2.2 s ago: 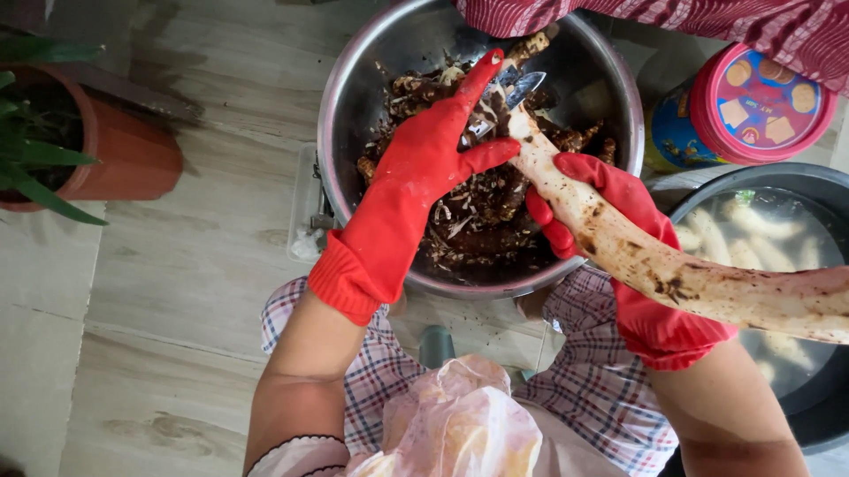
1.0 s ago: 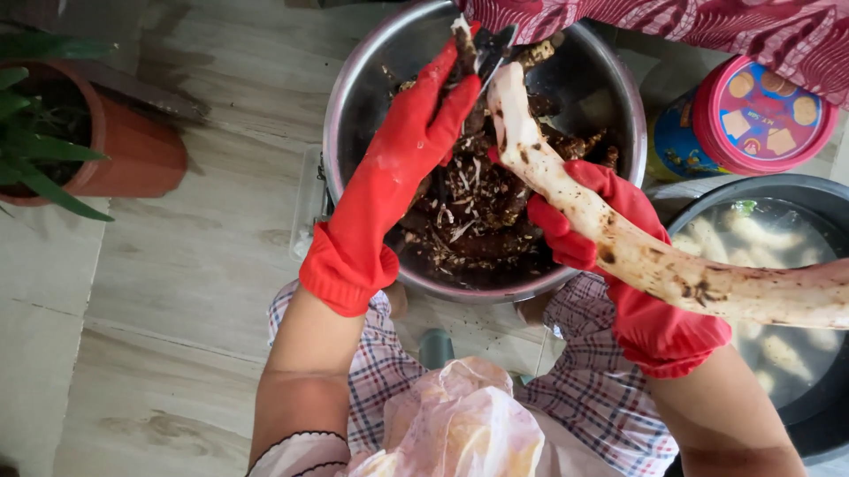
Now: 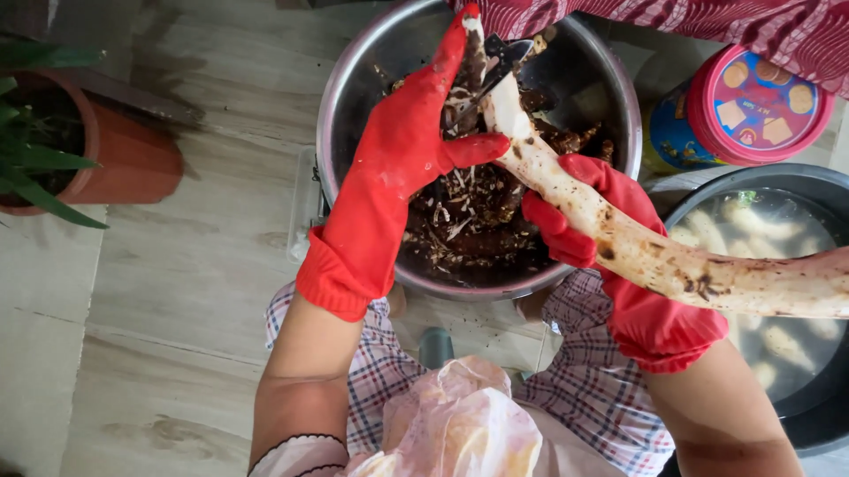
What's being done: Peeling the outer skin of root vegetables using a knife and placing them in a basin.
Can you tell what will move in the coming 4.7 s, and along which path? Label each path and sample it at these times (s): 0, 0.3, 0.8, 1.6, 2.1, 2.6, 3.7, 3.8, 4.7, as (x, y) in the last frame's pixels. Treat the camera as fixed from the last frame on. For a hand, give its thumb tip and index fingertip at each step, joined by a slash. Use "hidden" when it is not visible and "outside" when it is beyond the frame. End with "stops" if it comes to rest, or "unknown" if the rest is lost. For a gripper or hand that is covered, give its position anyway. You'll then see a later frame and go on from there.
long peeled white root: (631, 252) (635, 248) (635, 244) (631, 255) (631, 255) (641, 223) (582, 197) (585, 197) (578, 169)
yellow-handled peeler knife: (475, 90) (486, 92) (498, 97) (507, 113) (505, 109) (477, 115) (546, 155) (552, 165) (550, 167)
left hand: (505, 148)/(465, 7) (510, 136)/(480, 37) (519, 137)/(488, 37) (515, 130)/(503, 77) (513, 135)/(495, 116) (481, 146)/(483, 114) (555, 176)/(558, 155) (549, 184)/(562, 158) (557, 184)/(562, 141)
right hand: (567, 165)/(532, 191) (573, 163)/(524, 173) (569, 155)/(529, 167) (572, 140)/(529, 152) (574, 136)/(535, 170) (594, 117)/(544, 117) (605, 88)/(584, 59) (610, 89)/(594, 55) (646, 93)/(564, 79)

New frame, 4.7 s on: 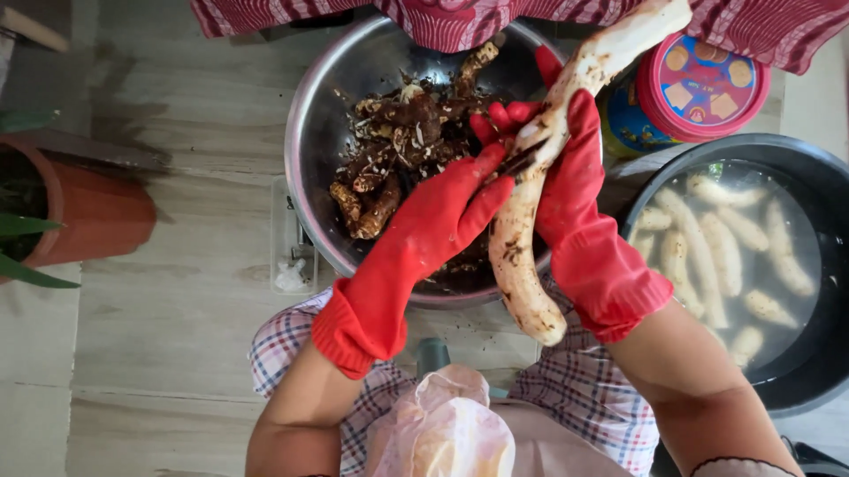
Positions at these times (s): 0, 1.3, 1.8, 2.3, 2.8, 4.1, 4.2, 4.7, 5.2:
long peeled white root: (533, 166) (527, 146) (529, 149) (539, 146) (541, 139) (556, 133) (549, 137) (551, 135) (538, 137)
yellow-handled peeler knife: (507, 167) (491, 180) (498, 149) (503, 169) (462, 152) (513, 192) (508, 183) (516, 178) (504, 149)
left hand: (514, 182)/(515, 141) (493, 199)/(497, 157) (495, 172)/(496, 145) (512, 199)/(505, 145) (483, 172)/(476, 129) (515, 211)/(517, 149) (515, 204)/(516, 148) (519, 195)/(518, 151) (511, 171)/(508, 144)
right hand: (582, 88)/(507, 83) (561, 98)/(487, 89) (574, 88)/(495, 78) (580, 86)/(499, 82) (595, 67)/(604, 25) (583, 71)/(549, 46) (572, 79)/(536, 55) (569, 74)/(533, 64) (586, 85)/(531, 67)

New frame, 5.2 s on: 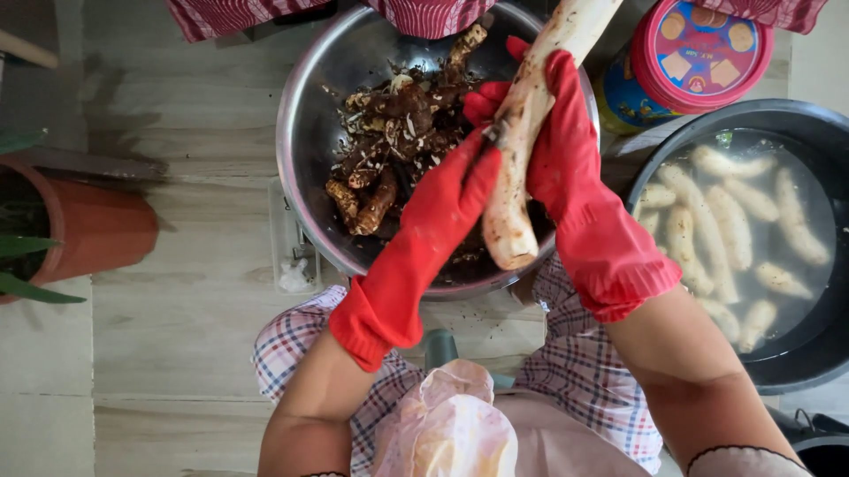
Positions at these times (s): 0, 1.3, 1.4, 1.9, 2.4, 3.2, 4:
long peeled white root: (521, 122) (547, 126) (543, 132) (514, 131) (524, 130) (515, 127) (524, 123)
yellow-handled peeler knife: (488, 136) (502, 184) (504, 189) (496, 152) (508, 191) (504, 171) (500, 199)
left hand: (495, 159)/(493, 131) (501, 203)/(506, 145) (507, 212)/(502, 152) (505, 176)/(488, 147) (518, 210)/(499, 165) (516, 184)/(492, 171) (510, 213)/(502, 157)
right hand: (564, 64)/(511, 49) (560, 59)/(518, 56) (547, 65)/(507, 70) (522, 81)/(485, 98) (534, 77)/(498, 80) (525, 89)/(484, 95) (536, 86)/(507, 75)

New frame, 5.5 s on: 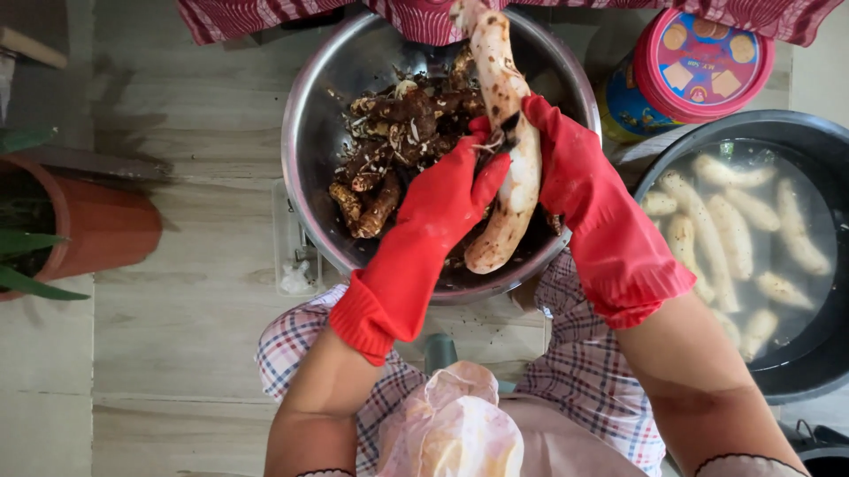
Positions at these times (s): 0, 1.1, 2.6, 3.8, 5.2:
long peeled white root: (517, 139) (520, 145) (517, 151) (435, 103) (443, 119)
yellow-handled peeler knife: (494, 143) (491, 150) (484, 127) (421, 140) (386, 150)
left hand: (505, 156)/(487, 144) (501, 169)/(479, 147) (501, 139)/(474, 118) (436, 149)/(425, 142) (394, 109)/(400, 82)
right hand: (524, 97)/(501, 99) (521, 112)/(488, 145) (528, 112)/(492, 152) (435, 172)/(446, 94) (444, 190)/(451, 108)

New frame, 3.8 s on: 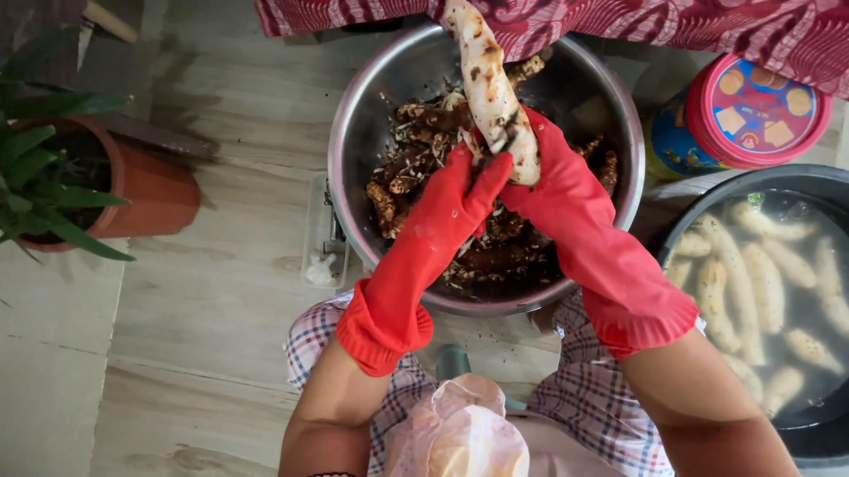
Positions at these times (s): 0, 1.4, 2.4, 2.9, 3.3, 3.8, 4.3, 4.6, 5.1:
long peeled white root: (504, 119) (509, 135) (525, 125) (529, 128) (529, 127) (531, 149) (537, 150) stops
yellow-handled peeler knife: (486, 152) (453, 158) (461, 148) (503, 158) (501, 158) (479, 137) (481, 133) stops
left hand: (502, 163)/(485, 155) (474, 120)/(474, 95) (492, 124)/(490, 113) (528, 170)/(490, 128) (517, 161)/(490, 131) (501, 149)/(459, 93) (501, 140)/(475, 117) (502, 138)/(490, 110) (507, 140)/(480, 113)
right hand: (495, 184)/(515, 111) (501, 204)/(518, 125) (504, 192)/(538, 116) (525, 185)/(542, 114) (520, 192)/(543, 120) (541, 193)/(529, 118) (560, 186)/(538, 113) (563, 190)/(537, 115) (568, 187)/(544, 110)

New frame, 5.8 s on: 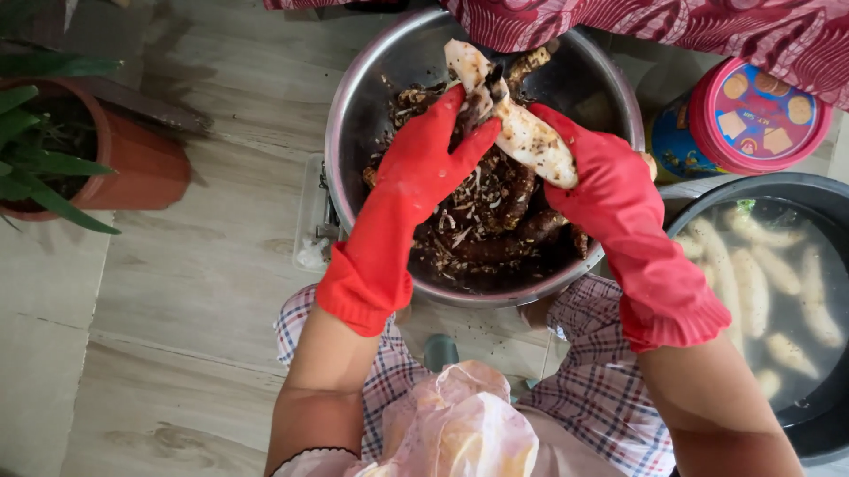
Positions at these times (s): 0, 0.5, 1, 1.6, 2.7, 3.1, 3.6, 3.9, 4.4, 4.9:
long peeled white root: (536, 143) (536, 145) (572, 116) (569, 118) outside (784, 303) (739, 312) (769, 295) stops
yellow-handled peeler knife: (474, 113) (469, 121) (501, 123) (517, 147) (475, 194) (468, 193) (464, 187) (442, 179) (465, 152) (447, 139)
brown unpeeled root with pale tip: (539, 228) (539, 228) (539, 228) (539, 228) (539, 228) (539, 228) (539, 228) (539, 228) (539, 228) (563, 156)
left hand: (497, 122)/(467, 91) (498, 116)/(471, 107) (531, 138)/(510, 121) (537, 155)/(511, 119) (480, 151)/(490, 148) (471, 147)/(483, 152) (465, 142)/(471, 147) (444, 145)/(451, 135) (480, 122)/(473, 109) (452, 131)/(448, 86)
right hand: (556, 187)/(540, 109) (548, 188)/(535, 114) (549, 189)/(558, 118) (535, 183)/(553, 113) outside (766, 310)/(762, 307) (709, 316)/(707, 327) (733, 264)/(760, 269) (585, 195)/(564, 181) (548, 157)/(549, 126)

